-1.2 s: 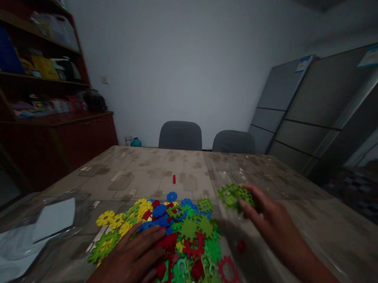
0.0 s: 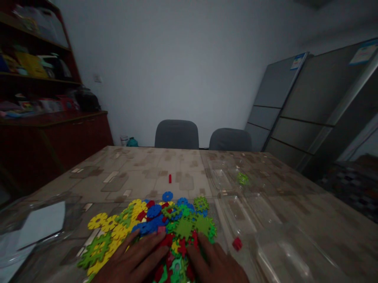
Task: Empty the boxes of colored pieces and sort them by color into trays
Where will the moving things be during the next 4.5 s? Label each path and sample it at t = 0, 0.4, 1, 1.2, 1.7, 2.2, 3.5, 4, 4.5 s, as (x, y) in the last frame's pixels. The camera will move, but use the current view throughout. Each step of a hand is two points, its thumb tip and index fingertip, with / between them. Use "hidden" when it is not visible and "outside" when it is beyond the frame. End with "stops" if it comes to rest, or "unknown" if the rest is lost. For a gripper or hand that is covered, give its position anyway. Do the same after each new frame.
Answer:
red gear pieces: hidden hidden hidden hidden hidden hidden (182, 234) (180, 238) (178, 242)
left hand: outside/(169, 251) (156, 274)/(168, 253) (153, 264)/(155, 251) (151, 262)/(158, 246) (149, 253)/(156, 245) (145, 254)/(157, 240) outside/(139, 254) outside/(147, 260) (129, 277)/(134, 274)
right hand: (201, 274)/(187, 249) (195, 271)/(179, 255) (197, 243)/(188, 235) (196, 242)/(188, 236) (196, 247)/(186, 242) outside/(165, 260) (179, 253)/(181, 233) (183, 252)/(178, 235) (182, 242)/(180, 249)

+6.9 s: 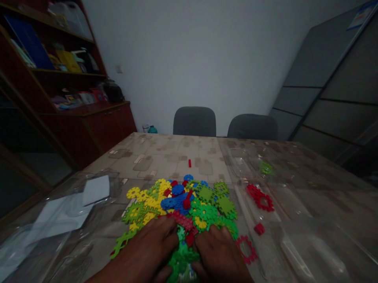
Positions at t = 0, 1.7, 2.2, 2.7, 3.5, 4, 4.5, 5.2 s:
bright green gear: (187, 255) (313, 197) (268, 169) (237, 161) stops
right hand: (191, 265)/(195, 249) (317, 199)/(307, 195) (265, 167)/(268, 172) (261, 162)/(254, 162) (207, 228)/(203, 209) (215, 234)/(213, 230) (220, 239)/(218, 239) (225, 228)/(218, 226)

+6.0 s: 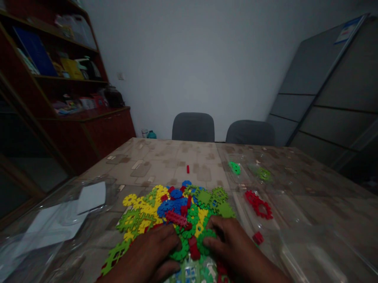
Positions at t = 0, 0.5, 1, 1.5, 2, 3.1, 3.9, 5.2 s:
bright green gear: hidden hidden hidden hidden hidden (205, 239) (202, 229) (237, 173)
left hand: (178, 265)/(176, 260) (173, 270)/(195, 247) (159, 275)/(180, 245) (157, 261)/(173, 252) (165, 260)/(167, 261) (175, 269)/(182, 261) (170, 249)/(169, 249) (171, 242)/(177, 244)
right hand: (210, 244)/(209, 243) (214, 250)/(205, 242) (217, 252)/(206, 246) (186, 273)/(176, 244) (185, 272)/(180, 250) (211, 249)/(200, 248) (202, 241)/(195, 240) (255, 160)/(246, 155)

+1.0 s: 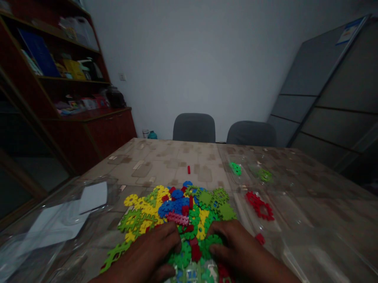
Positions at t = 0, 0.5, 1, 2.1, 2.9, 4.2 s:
bright green gear: hidden hidden hidden (205, 239) (203, 230) (238, 174)
left hand: (160, 275)/(181, 246) (159, 262)/(174, 253) (166, 260)/(168, 262) (176, 269)/(183, 262) (171, 250)/(170, 250) (172, 242)/(178, 245)
right hand: (218, 253)/(207, 247) (187, 274)/(177, 245) (186, 273)/(181, 251) (212, 250)/(201, 249) (203, 242)/(196, 240) (256, 161)/(247, 156)

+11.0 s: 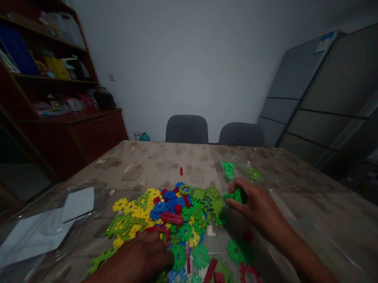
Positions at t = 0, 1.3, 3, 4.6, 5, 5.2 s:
bright green gear: (234, 197) (233, 175) stops
red gear piece: hidden (198, 280) (193, 279) (245, 198) stops
left hand: (166, 256)/(170, 262) (178, 273)/(182, 277) (149, 255)/(150, 262) (155, 276)/(170, 249) unknown
right hand: (229, 199)/(229, 195) outside/(201, 252) outside/(189, 282) unknown

